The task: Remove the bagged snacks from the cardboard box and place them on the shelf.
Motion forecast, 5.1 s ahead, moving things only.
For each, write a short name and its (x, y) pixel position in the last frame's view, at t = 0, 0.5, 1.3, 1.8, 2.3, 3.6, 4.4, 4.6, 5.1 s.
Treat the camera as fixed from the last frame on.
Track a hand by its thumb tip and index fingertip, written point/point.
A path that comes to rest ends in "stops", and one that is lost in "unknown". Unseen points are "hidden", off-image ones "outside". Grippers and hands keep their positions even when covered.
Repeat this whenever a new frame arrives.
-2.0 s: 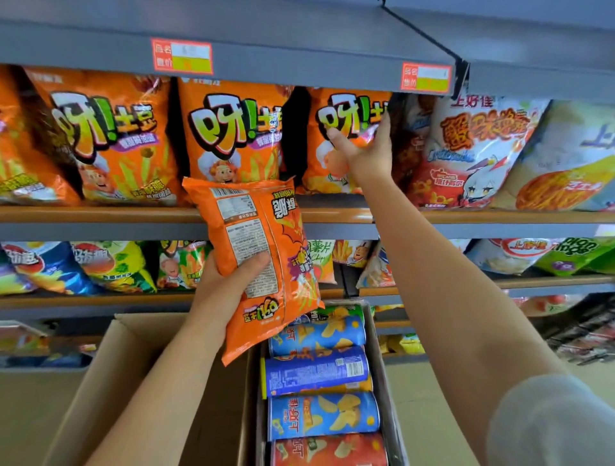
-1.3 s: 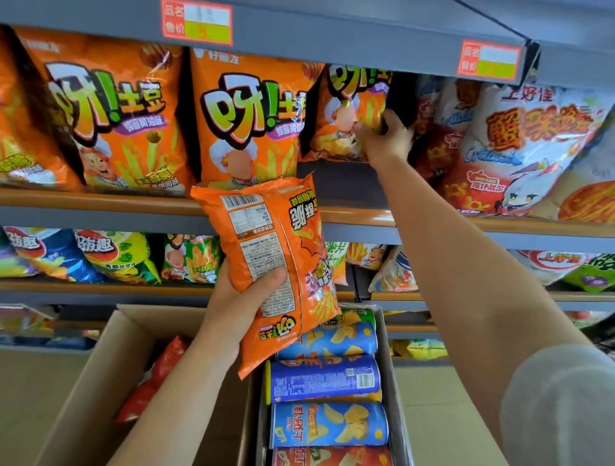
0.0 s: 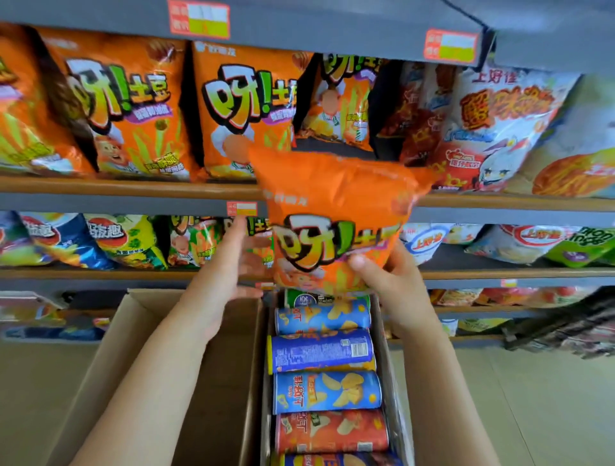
orange potato snack bag: (334, 221) (398, 131) (359, 110) (343, 114) (343, 114) (343, 114) (343, 114) hidden hidden
red potato snack bag: (161, 351) (161, 351) (161, 351) (161, 351) (172, 347) (331, 296) (395, 132) (374, 129) (354, 127)
left hand: (243, 210)/(269, 239) (368, 181)/(350, 144) (348, 112)/(319, 95) (205, 325)/(213, 327) (181, 365)/(162, 353) (334, 293)/(318, 238) (303, 225)/(290, 172) (305, 221)/(289, 169) (303, 225)/(288, 171)
right hand: (347, 260)/(347, 235) (383, 193)/(400, 163) (366, 125)/(388, 127) (231, 288)/(230, 298) (190, 367)/(191, 375) (327, 312)/(430, 221) (379, 157)/(452, 117) (361, 135)/(428, 85) (331, 137)/(397, 80)

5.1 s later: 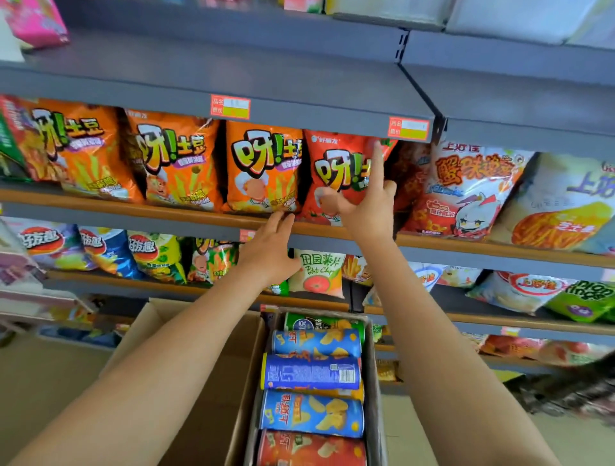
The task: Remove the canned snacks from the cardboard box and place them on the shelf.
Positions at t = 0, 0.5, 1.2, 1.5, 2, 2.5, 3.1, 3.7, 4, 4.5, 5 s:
dark blue Lay's can: (310, 373) (309, 371) (260, 432) (226, 429) (229, 339) outside outside outside (83, 48) hidden hidden
light blue Oishi can: (312, 414) (312, 414) (314, 416) (306, 415) (282, 344) outside outside outside stops
left hand: (299, 254)/(292, 208) (268, 388)/(265, 375) (279, 421)/(270, 408) (240, 418)/(238, 411) (227, 355)/(232, 324) outside (125, 21)/outside outside (181, 251)/(188, 251) (242, 463)/outside outside
right hand: (324, 185)/(378, 145) (307, 395)/(311, 353) (320, 405)/(329, 383) (312, 437)/(322, 399) (271, 366)/(278, 341) (38, 76)/(102, 29) (134, 20)/outside (124, 8)/outside (244, 314)/(239, 317) outside outside

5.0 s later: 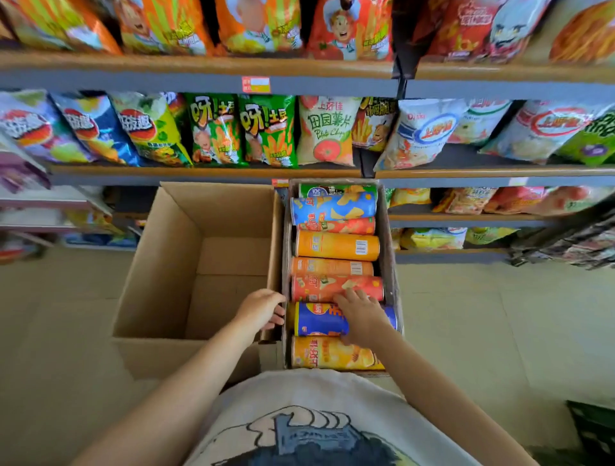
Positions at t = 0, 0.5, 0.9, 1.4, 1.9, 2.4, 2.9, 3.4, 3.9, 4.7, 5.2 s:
dark blue Lay's can: (343, 319) (292, 271) (253, 270) (230, 242) outside outside outside outside hidden hidden hidden
light blue Oishi can: (333, 208) (333, 208) (331, 212) (312, 214) outside outside outside outside stops
red Oishi can: (337, 288) (337, 288) (337, 288) (337, 288) (337, 288) (337, 288) (337, 288) (337, 288) (337, 288) (338, 266) (279, 264)
left hand: (282, 296)/(284, 301) (304, 260)/(310, 266) (262, 258)/(264, 264) (238, 230)/(238, 234) outside outside outside outside (262, 234)/(265, 230) (291, 249)/(291, 258) (283, 244)/(282, 249)
right hand: (343, 339)/(335, 298) (312, 250)/(313, 262) (339, 223)/(335, 192) (301, 224)/(318, 217) outside outside outside outside (347, 235)/(339, 232) (331, 277)/(345, 251) (331, 220)/(343, 212)

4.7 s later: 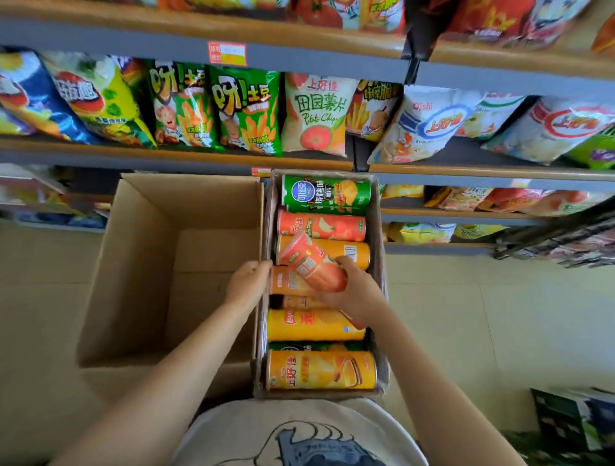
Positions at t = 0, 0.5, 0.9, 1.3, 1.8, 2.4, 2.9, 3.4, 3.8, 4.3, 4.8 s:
red Oishi can: (322, 276) (255, 273) (240, 284) (240, 266) (187, 24) outside outside hidden outside hidden hidden
red Oishi can: (322, 226) (313, 226) (314, 229) (315, 234) outside hidden outside stops
left hand: (269, 256)/(270, 265) (260, 254)/(259, 257) (242, 261)/(241, 267) (238, 251)/(243, 262) outside unknown
right hand: (314, 293)/(332, 261) (317, 222)/(331, 212) (309, 241)/(334, 222) (295, 233)/(314, 234) (219, 31)/outside unknown

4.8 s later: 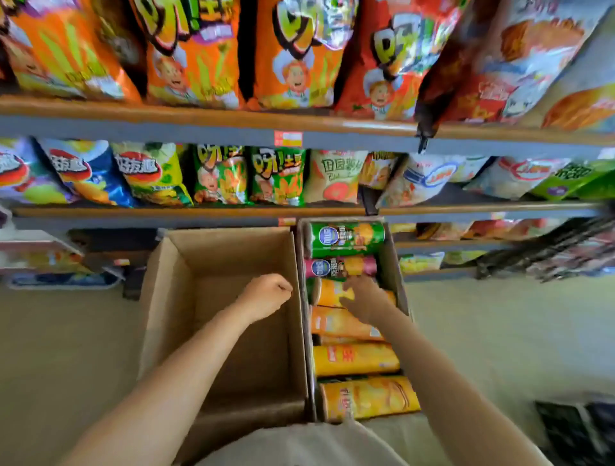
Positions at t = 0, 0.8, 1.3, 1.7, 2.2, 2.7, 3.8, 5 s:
yellow Lay's can: (356, 358) (355, 358) (334, 319) (291, 330) (324, 288) (431, 10) outside hidden
golden yellow Oishi can: (344, 294) (344, 294) (355, 293) (348, 308) (352, 279) (452, 49) outside hidden
yellow Oishi can: (370, 397) (370, 397) (370, 397) (370, 397) (370, 397) hidden hidden (355, 359)
left hand: (288, 291)/(293, 291) (298, 332)/(302, 339) (352, 308)/(336, 301) (298, 310)/(291, 316) (316, 270)/(327, 280) outside outside (305, 341)/(306, 344)
right hand: (341, 298)/(346, 295) (363, 375)/(354, 340) (366, 281)/(364, 281) (343, 321)/(353, 297) (371, 267)/(349, 279) (478, 66)/(455, 45) outside (369, 380)/(358, 343)

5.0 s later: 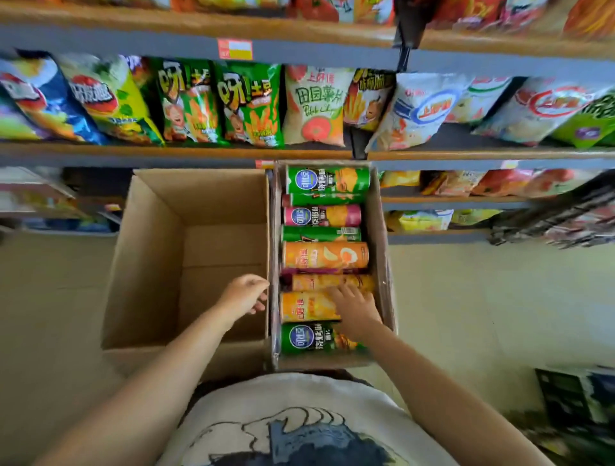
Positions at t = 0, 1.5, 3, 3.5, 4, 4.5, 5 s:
yellow Oishi can: (322, 306) (250, 267) outside outside stops
light orange Oishi can: (325, 255) (330, 240) outside outside stops
golden yellow Oishi can: (332, 282) (332, 282) (332, 282) (332, 282) (327, 274) (325, 278) (322, 257)
left hand: (266, 283)/(269, 287) (254, 247)/(260, 258) outside outside (279, 252)/(259, 255) (279, 253)/(259, 259) (281, 238)/(263, 246)
right hand: (336, 327)/(329, 291) (321, 269)/(337, 258) outside outside/(362, 12) (335, 276)/(342, 269) (336, 301)/(338, 265) (322, 290)/(331, 263)

